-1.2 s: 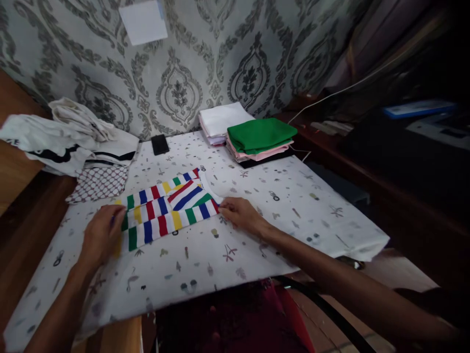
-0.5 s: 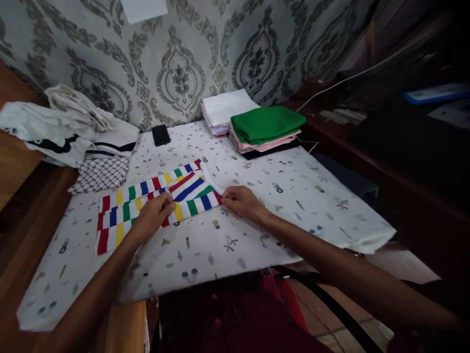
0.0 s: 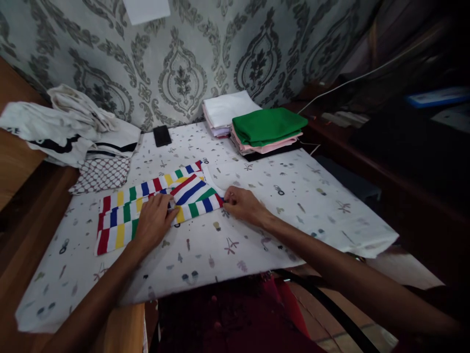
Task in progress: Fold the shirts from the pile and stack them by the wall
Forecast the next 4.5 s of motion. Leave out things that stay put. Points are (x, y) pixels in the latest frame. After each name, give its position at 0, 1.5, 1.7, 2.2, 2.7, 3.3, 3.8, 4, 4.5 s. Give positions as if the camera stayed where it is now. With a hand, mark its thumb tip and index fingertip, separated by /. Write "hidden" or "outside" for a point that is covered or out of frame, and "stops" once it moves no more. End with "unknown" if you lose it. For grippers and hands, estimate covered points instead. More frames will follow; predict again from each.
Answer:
multicolored striped shirt: (158, 204) (163, 198) (171, 195) (180, 197) stops
left hand: (175, 207)/(174, 202) (104, 190)/(102, 186) (119, 171)/(120, 171) (159, 179)/(161, 178) (161, 170)/(159, 177) (147, 198)/(150, 195) (141, 245)/(151, 234) (140, 246)/(147, 244) (148, 213)/(153, 202)
right hand: (226, 205)/(226, 203) (116, 234)/(111, 238) (140, 226)/(142, 223) (172, 207)/(172, 214) (172, 217)/(173, 219) (170, 193)/(166, 189) (149, 196)/(153, 184) stops

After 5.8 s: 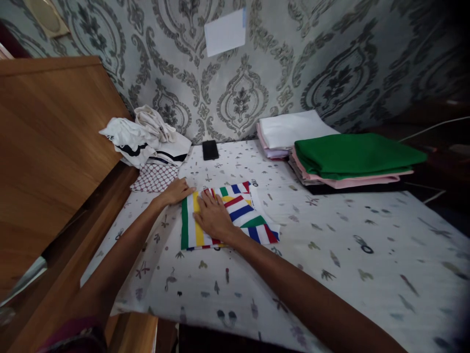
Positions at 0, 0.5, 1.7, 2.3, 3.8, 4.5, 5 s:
multicolored striped shirt: (225, 216) (226, 217) (255, 213) (247, 213) (246, 217) (247, 218) (252, 219)
left hand: (196, 188)/(186, 196) (187, 205)/(182, 209) (256, 217)/(253, 199) (258, 231)/(258, 224) (227, 181)/(225, 184) (230, 240)/(230, 233) (233, 236)/(224, 226)

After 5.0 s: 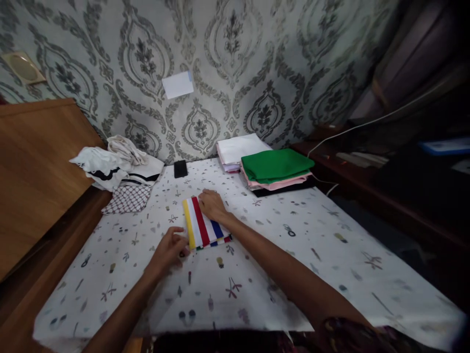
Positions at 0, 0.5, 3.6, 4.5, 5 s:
multicolored striped shirt: (205, 222) (192, 220) (276, 161) stops
white shirt with red lattice pattern: (128, 198) (128, 198) (186, 236) (192, 246) (185, 247)
left hand: (191, 238)/(186, 232) (178, 221)/(177, 218) unknown
right hand: (201, 202)/(199, 200) (211, 202)/(213, 201) (224, 213)/(223, 209) (245, 240)/(242, 222) (215, 241)/(207, 242)

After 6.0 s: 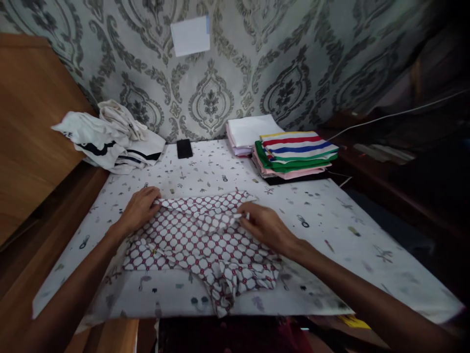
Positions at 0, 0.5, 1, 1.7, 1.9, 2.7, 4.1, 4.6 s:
white shirt with red lattice pattern: (202, 240) (203, 228) (202, 229) (202, 232) (202, 232) (202, 230) (197, 242) (197, 246)
left hand: (157, 203)/(161, 200) (155, 184)/(147, 183) (151, 183)/(147, 185) (155, 204)/(150, 204) (149, 212)/(141, 212) (150, 259)/(156, 239) (148, 185)/(147, 183) (163, 189)/(162, 178)
right hand: (243, 216)/(238, 216) (224, 160)/(231, 162) (221, 167)/(215, 161) (202, 175)/(199, 170) (202, 175)/(200, 170) (236, 323)/(214, 297) (262, 341)/(256, 330) (258, 305)/(246, 303)

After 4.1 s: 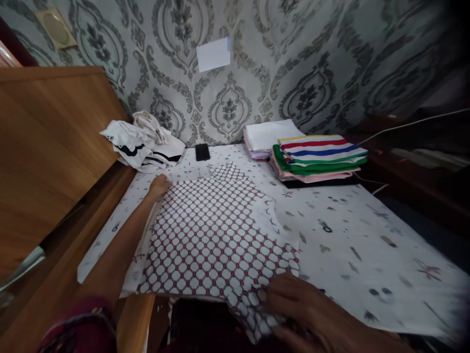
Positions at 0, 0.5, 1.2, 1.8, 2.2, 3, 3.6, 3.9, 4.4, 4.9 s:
white shirt with red lattice pattern: (213, 235) (213, 237) (218, 227) (217, 230) (219, 242) (218, 231) (221, 229) (214, 236) (215, 229) (213, 245)
left hand: (170, 183)/(168, 181) (183, 186)/(182, 177) (257, 260)/(272, 256) (272, 288)/(285, 265) (218, 212)/(220, 198) (210, 192)/(211, 181) (200, 188)/(200, 179) (183, 182)/(182, 179) (176, 184)/(174, 187) (166, 210)/(172, 209)
right hand: (274, 325)/(269, 317) (271, 293)/(259, 290) (283, 288)/(297, 306) (296, 313)/(325, 343) (225, 210)/(222, 194) (215, 185)/(209, 177) (227, 156)/(227, 155) (230, 166)/(231, 163) (241, 156)/(243, 153) (268, 230)/(264, 235)

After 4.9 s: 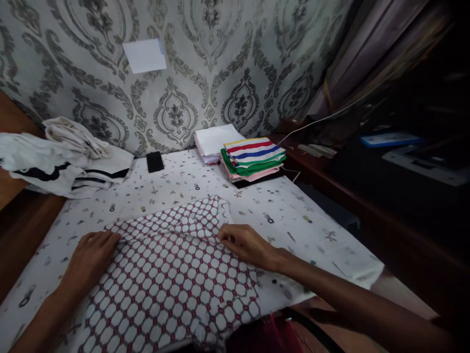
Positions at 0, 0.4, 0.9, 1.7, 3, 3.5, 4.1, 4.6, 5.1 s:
white shirt with red lattice pattern: (173, 275) (174, 272) (173, 274) (170, 281) (178, 279) (189, 270) (175, 270) (175, 278) (184, 255)
left hand: (110, 246)/(121, 241) (115, 243)/(124, 239) (113, 252)/(124, 247) (108, 243)/(113, 242) (191, 244)/(192, 247) (188, 231)/(182, 209) (130, 248)/(119, 226) outside (194, 223)/(188, 224)
right hand: (224, 242)/(221, 248) (217, 192)/(220, 202) (216, 197)/(218, 199) (214, 250)/(214, 260) (215, 218)/(209, 218) (198, 211)/(198, 197) (221, 198)/(215, 192) (256, 278)/(243, 274) (258, 268)/(243, 245)

